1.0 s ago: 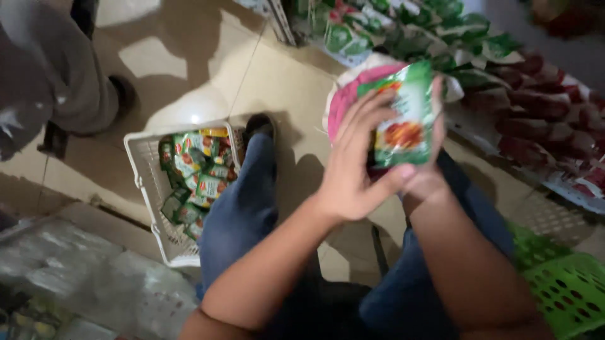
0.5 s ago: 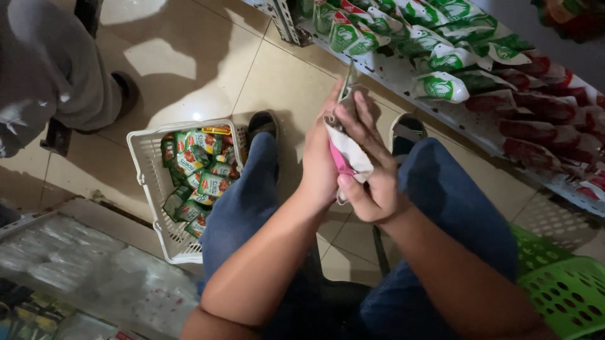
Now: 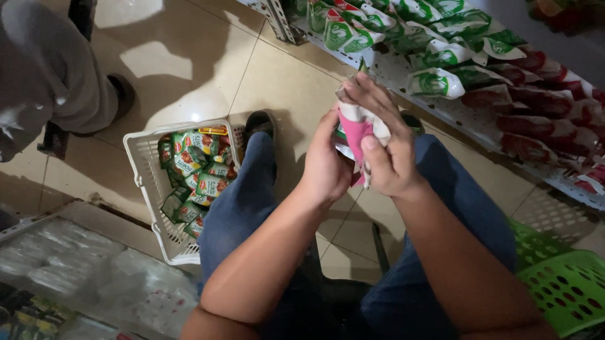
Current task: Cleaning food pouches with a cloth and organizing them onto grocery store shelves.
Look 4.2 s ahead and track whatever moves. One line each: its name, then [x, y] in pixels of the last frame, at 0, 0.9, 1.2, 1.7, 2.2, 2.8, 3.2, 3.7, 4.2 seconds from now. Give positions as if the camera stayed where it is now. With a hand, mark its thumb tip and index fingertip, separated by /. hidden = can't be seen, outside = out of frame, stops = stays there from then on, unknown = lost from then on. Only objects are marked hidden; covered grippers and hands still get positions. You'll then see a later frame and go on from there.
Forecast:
green food pouch: [348, 123] [345, 121] [340, 128] [345, 126] [324, 95] [390, 110] [376, 112] [376, 85] [401, 100]
pink and white cloth: [360, 132] [366, 112] [353, 119] [357, 104] [358, 132] [356, 109] [357, 149] [371, 150] [368, 139]
left hand: [335, 93]/[352, 104] [354, 110]/[348, 73] [326, 100]/[341, 84] [346, 109]/[349, 83] [313, 84]/[320, 57] [374, 115]/[365, 77] [369, 112]/[361, 75] [364, 98]/[362, 75] [377, 113]/[382, 91]
right hand: [361, 137]/[344, 92] [359, 137]/[353, 95] [359, 132]/[338, 97] [358, 117]/[343, 105] [348, 146]/[335, 128] [452, 83]/[426, 66] [421, 82]/[397, 76] [387, 97]/[441, 61] [394, 122]/[408, 73]

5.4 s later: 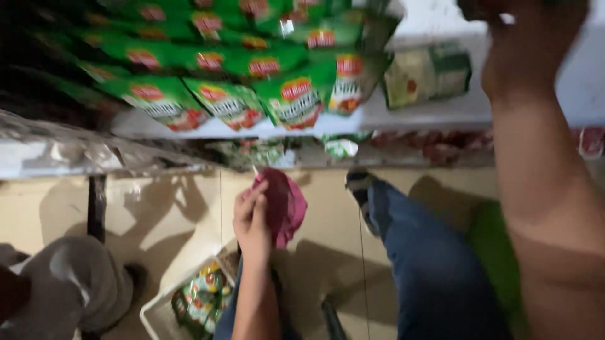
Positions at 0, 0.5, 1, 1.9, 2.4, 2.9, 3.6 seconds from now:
green food pouch: [480, 9] outside outside hidden hidden hidden outside
pink and white cloth: [281, 205] [282, 202] [283, 203] [282, 183] [270, 191] [275, 190] [312, 182]
left hand: [262, 199]/[267, 187] [268, 196]/[273, 185] [270, 199]/[275, 188] [281, 210]/[269, 173] [285, 211]/[255, 174] [287, 207]/[283, 181] [282, 236]/[248, 207]
right hand: outside outside outside [302, 171]/[287, 164] [273, 191]/[274, 160] [266, 196]/[265, 168] [321, 198]/[303, 172]

